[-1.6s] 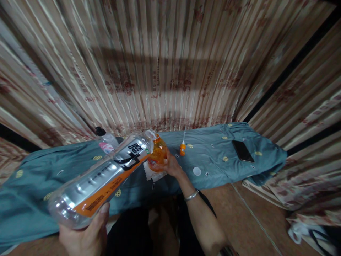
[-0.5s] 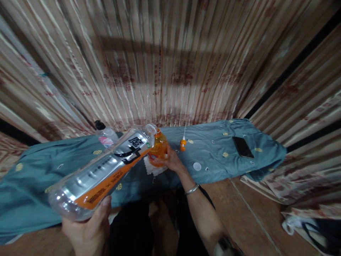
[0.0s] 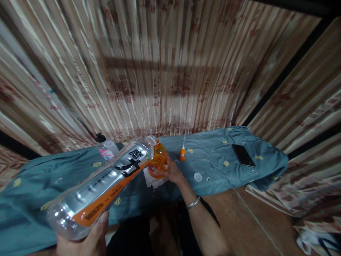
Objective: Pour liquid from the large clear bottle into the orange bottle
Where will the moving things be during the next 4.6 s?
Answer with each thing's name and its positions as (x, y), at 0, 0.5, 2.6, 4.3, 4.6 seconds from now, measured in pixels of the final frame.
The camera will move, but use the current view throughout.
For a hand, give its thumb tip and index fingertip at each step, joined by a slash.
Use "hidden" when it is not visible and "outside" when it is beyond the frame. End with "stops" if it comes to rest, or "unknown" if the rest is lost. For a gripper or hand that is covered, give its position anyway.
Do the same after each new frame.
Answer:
left hand: (109, 208)/(86, 203) (107, 206)/(84, 202) (111, 205)/(96, 201) (113, 213)/(80, 203) (99, 216)/(82, 202)

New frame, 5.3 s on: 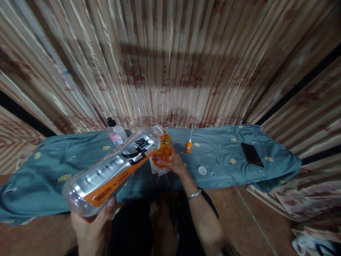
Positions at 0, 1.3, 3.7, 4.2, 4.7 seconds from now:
large clear bottle with silver and orange label: (113, 171) (115, 173) hidden hidden (124, 168)
left hand: (118, 192)/(98, 180) (116, 196)/(91, 194) unknown

